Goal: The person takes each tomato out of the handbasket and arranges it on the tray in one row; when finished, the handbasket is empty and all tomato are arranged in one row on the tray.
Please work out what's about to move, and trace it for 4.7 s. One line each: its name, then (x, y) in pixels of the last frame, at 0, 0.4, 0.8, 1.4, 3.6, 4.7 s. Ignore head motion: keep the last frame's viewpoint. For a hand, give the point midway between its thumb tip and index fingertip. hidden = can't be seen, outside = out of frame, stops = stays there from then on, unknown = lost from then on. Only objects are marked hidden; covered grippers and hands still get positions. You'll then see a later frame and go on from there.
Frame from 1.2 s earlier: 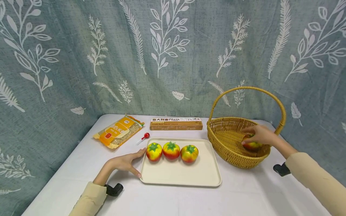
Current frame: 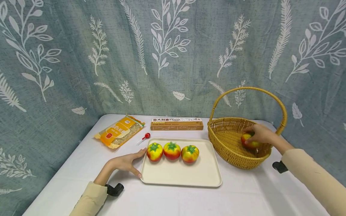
red and yellow tomato: (249, 141) (248, 139) (246, 135) (240, 131) (210, 153) (209, 153)
right hand: (244, 136) (243, 133) (243, 130) (240, 126) (208, 148) (210, 150)

